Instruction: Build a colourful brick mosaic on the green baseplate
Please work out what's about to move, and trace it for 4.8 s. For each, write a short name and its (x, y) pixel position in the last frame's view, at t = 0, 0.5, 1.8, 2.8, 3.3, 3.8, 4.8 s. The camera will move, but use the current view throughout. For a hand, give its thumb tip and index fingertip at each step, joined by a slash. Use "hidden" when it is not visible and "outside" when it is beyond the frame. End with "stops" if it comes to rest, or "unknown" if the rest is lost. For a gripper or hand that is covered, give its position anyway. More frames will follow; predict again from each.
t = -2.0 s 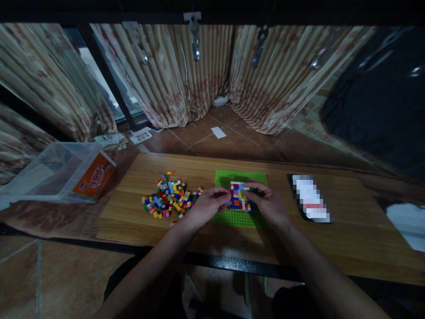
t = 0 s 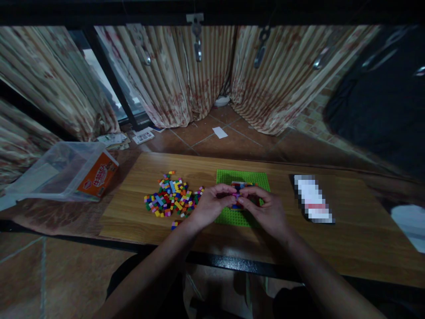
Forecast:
left hand: (240, 200)/(237, 195) (240, 196)/(237, 200) (209, 195)/(212, 199) (230, 201)/(237, 193) (233, 202)/(242, 191) (218, 193)/(224, 189) (217, 191)/(222, 193)
right hand: (238, 199)/(238, 197) (236, 202)/(236, 198) (244, 192)/(242, 191) (246, 189)/(244, 186) (246, 188)/(244, 187) (248, 188)/(246, 185) (253, 185)/(251, 184)

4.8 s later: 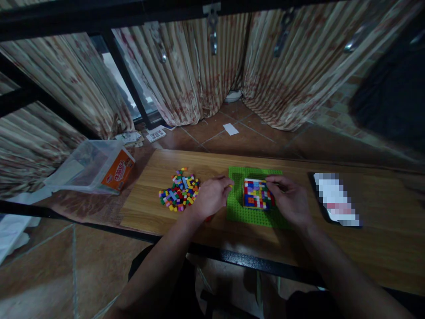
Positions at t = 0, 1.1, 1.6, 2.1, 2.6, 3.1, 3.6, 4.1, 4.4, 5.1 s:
small yellow brick: (230, 186) (244, 191) (247, 191) (254, 188) (254, 189) (253, 188) (252, 188) hidden hidden hidden
left hand: (230, 188)/(235, 190) (246, 196)/(253, 183) (253, 195)/(249, 186) (240, 195)/(243, 189) (241, 198)/(245, 193) (240, 197)/(243, 192) (240, 197)/(242, 192) (181, 180)/(186, 177) (179, 188)/(184, 180) (193, 183)/(194, 187)
right hand: (268, 183)/(265, 182) (248, 198)/(241, 195) (249, 198)/(243, 194) (258, 188)/(252, 185) (252, 187)/(252, 185) (255, 186)/(254, 184) (255, 186)/(253, 184) (255, 186)/(253, 185) (256, 186)/(256, 185) (265, 180)/(263, 179)

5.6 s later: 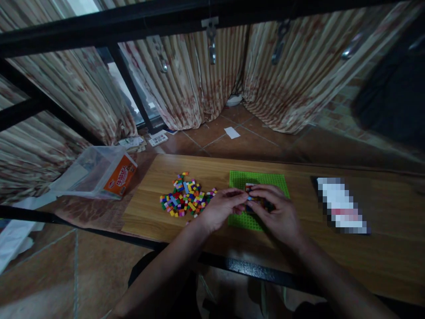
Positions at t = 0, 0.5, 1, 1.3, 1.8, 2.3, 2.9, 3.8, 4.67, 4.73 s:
light blue brick: (249, 198) (250, 198) (250, 193) (250, 191) (252, 189) (251, 188) (251, 188) (251, 187) hidden hidden
left hand: (252, 196)/(248, 199) (254, 198)/(250, 203) (246, 197)/(247, 195) (246, 200)/(249, 192) (247, 203)/(250, 193) (248, 204)/(250, 193) (246, 204)/(248, 193) (252, 212)/(244, 191) (189, 189)/(195, 186) (180, 187)/(187, 184)
right hand: (250, 203)/(249, 196) (251, 202)/(247, 196) (253, 195)/(251, 191) (253, 193)/(251, 189) (256, 190)/(254, 186) (253, 191)/(252, 188) stops

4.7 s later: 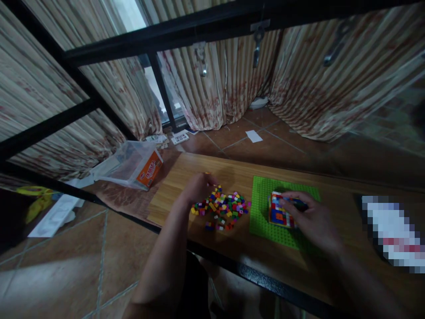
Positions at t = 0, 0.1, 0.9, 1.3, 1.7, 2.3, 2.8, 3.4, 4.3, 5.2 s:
small pink brick: hidden hidden hidden hidden hidden (280, 207) (280, 208) (296, 202) (272, 201) (274, 201)
left hand: (211, 188)/(216, 186) (202, 186)/(208, 183) (211, 188)/(214, 183) (215, 182)/(215, 184) (219, 178)/(221, 180) (274, 209)/(281, 211) (274, 209)/(280, 213) (266, 206)/(274, 207) (266, 208)/(273, 208) (266, 212)/(272, 205)
right hand: (281, 200)/(281, 197) (281, 200)/(280, 198) (280, 199)/(281, 198) (281, 199)/(281, 198) (289, 195)/(285, 194) (281, 211)/(270, 202) (284, 211)/(273, 205) (304, 204)/(293, 201) (277, 204)/(273, 202) (277, 203)/(278, 204)

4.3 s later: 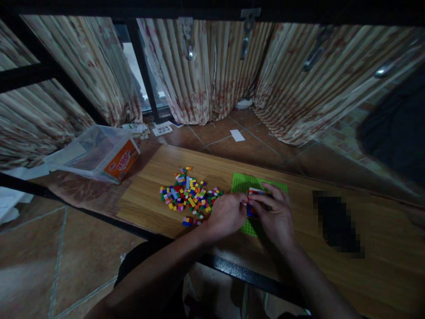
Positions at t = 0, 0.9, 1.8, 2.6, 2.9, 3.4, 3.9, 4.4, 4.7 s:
left hand: (243, 205)/(249, 205) (243, 208)/(248, 202) (245, 210)/(247, 207) (245, 211)/(247, 207) (244, 210)/(247, 206) (239, 200)/(245, 188) (246, 206)/(254, 194) (244, 207)/(251, 203) (244, 210)/(250, 205)
right hand: (252, 200)/(250, 198) (252, 200)/(253, 200) (254, 199)/(254, 200) (253, 198)/(253, 199) (253, 199)/(251, 199) (256, 204)/(249, 197) (250, 211)/(241, 206) (263, 204)/(257, 199) (261, 203)/(255, 198)

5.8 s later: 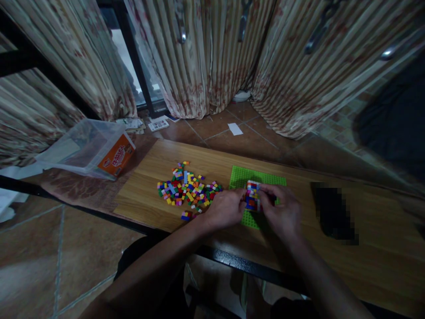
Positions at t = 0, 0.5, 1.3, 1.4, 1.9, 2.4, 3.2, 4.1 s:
small bright pink brick: hidden hidden hidden hidden hidden hidden (254, 194) (265, 190)
left hand: (243, 203)/(248, 198) (243, 203)/(247, 199) (244, 204)/(247, 199) (245, 205)/(247, 201) (183, 175)/(185, 173) (199, 179)/(201, 178) (251, 196)/(258, 193) (246, 196)/(248, 195)
right hand: (260, 192)/(258, 189) (255, 190)/(257, 183) (256, 189)/(256, 184) (255, 190)/(256, 185) (252, 191)/(255, 185) (253, 191)/(255, 185) (255, 200)/(251, 193) (266, 193)/(261, 192)

